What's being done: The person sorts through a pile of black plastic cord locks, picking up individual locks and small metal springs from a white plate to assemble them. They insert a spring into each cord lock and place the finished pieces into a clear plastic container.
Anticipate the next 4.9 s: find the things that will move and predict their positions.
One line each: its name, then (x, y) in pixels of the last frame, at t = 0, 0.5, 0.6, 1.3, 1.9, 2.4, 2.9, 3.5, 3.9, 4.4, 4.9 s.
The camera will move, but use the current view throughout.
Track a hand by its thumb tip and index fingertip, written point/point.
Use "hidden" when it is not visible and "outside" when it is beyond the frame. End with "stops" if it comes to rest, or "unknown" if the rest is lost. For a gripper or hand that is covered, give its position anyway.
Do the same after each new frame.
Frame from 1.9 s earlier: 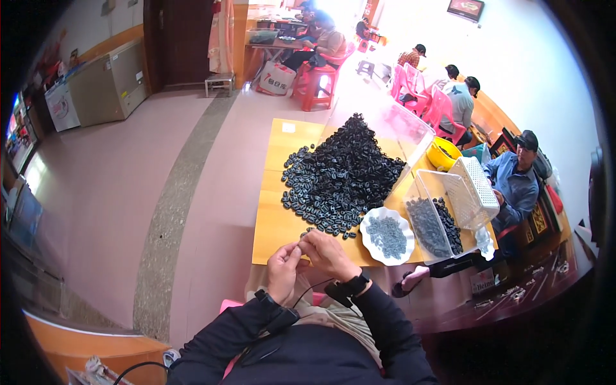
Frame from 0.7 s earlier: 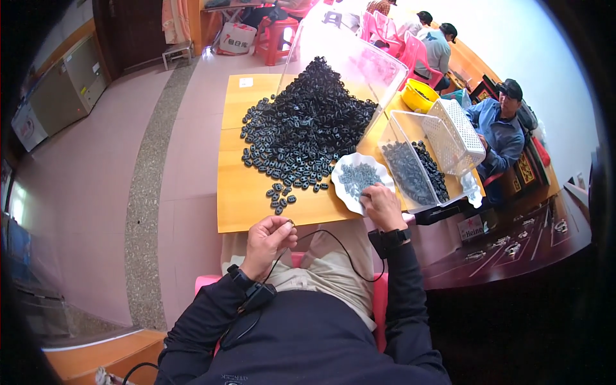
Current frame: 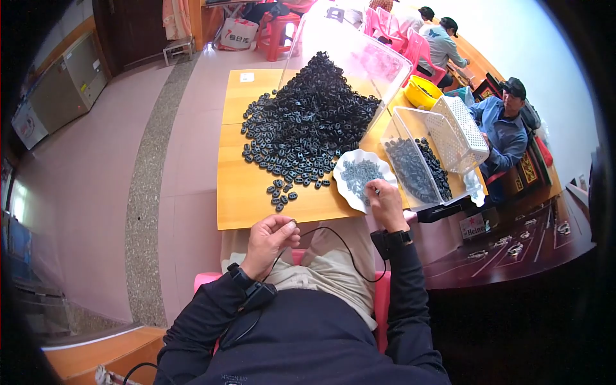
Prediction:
small metal spring: hidden (363, 184) (353, 189) (329, 208) (307, 224) (306, 224) (305, 226) hidden hidden hidden hidden
left hand: (291, 225)/(293, 223) (291, 225)/(294, 220) (292, 226)/(295, 221) (299, 230)/(305, 233) (298, 230)/(303, 228) stops
right hand: (370, 189)/(369, 188) (361, 187)/(361, 186) (352, 192)/(352, 191) (308, 224)/(306, 220) (313, 227)/(308, 224) (312, 228)/(308, 227) stops

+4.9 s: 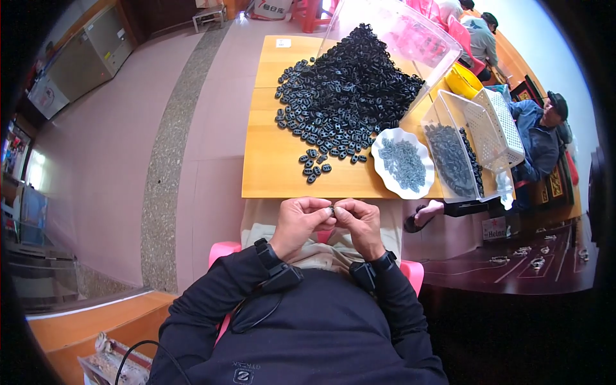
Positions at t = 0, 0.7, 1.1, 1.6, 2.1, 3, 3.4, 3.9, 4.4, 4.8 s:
small black cord lock plunger: (332, 207) (333, 207) (334, 206) (329, 203) (318, 196) stops
black oval cord lock housing: (326, 167) (326, 167) (326, 167) (326, 167) (325, 167) (342, 171) (334, 191) (328, 198) (328, 200) (329, 203)
left hand: (327, 209)/(330, 205) (326, 205)/(331, 202) (326, 206)/(330, 203) (324, 205)/(325, 199) (317, 200)/(318, 195) (315, 198)/(318, 191) (316, 197)/(318, 191) (319, 199)/(319, 189) stops
right hand: (339, 209)/(334, 210) (343, 207)/(336, 206) (343, 206)/(336, 205) (346, 194)/(343, 194) (331, 172)/(331, 164) (347, 174)/(344, 170) (341, 192)/(334, 189) (336, 201)/(332, 197) (336, 204)/(330, 198) (332, 210)/(329, 197)

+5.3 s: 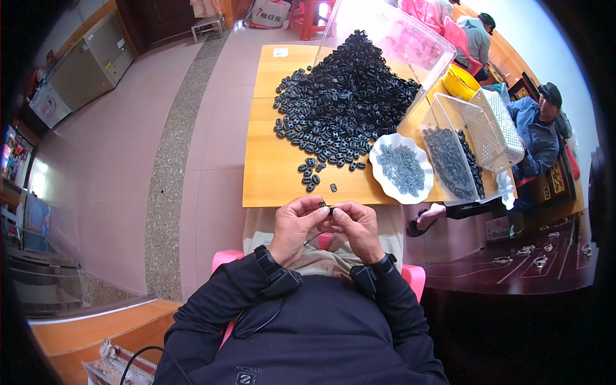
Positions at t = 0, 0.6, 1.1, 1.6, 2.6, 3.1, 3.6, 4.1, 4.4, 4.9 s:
right hand: (336, 212)/(330, 210) (337, 213)/(331, 203) (336, 216)/(330, 203) (336, 216)/(329, 203) (340, 215)/(334, 205) (344, 208)/(341, 199) (343, 208)/(340, 200) (342, 210)/(338, 201) stops

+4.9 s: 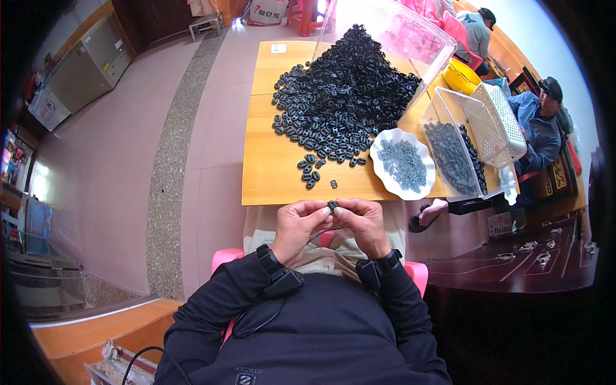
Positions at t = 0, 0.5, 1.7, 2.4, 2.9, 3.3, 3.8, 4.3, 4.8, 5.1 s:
small black cord lock plunger: (333, 184) (333, 184) (333, 184) (333, 184) (333, 184) (333, 184) (333, 184) (331, 195) (329, 206) (327, 205)
left hand: (325, 210)/(327, 206) (325, 210)/(325, 205) (334, 211)/(335, 202) (331, 213)/(334, 210) (327, 212)/(329, 210) (329, 210)/(332, 206) (317, 195)/(320, 190) (312, 196)/(315, 191) (323, 205)/(326, 202) (322, 204)/(324, 201)
right hand: (340, 209)/(336, 201) (339, 211)/(334, 203) (339, 220)/(339, 205) (336, 223)/(341, 209) (335, 219)/(339, 206) (341, 215)/(345, 202) (484, 164)/(495, 156) (335, 202)/(337, 187) (340, 215)/(339, 203) (336, 214)/(337, 205)

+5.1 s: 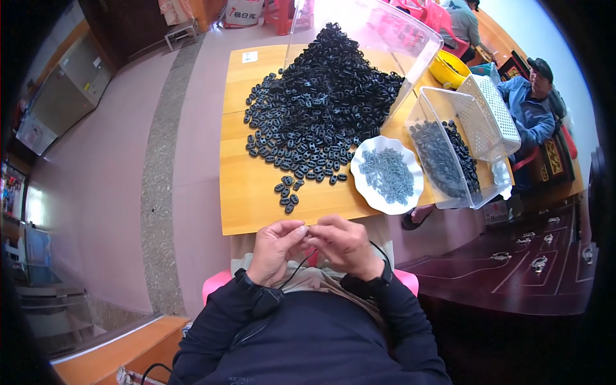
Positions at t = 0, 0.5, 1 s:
right hand: (317, 238)/(317, 230) (379, 187)/(381, 184) (384, 184)/(384, 181)

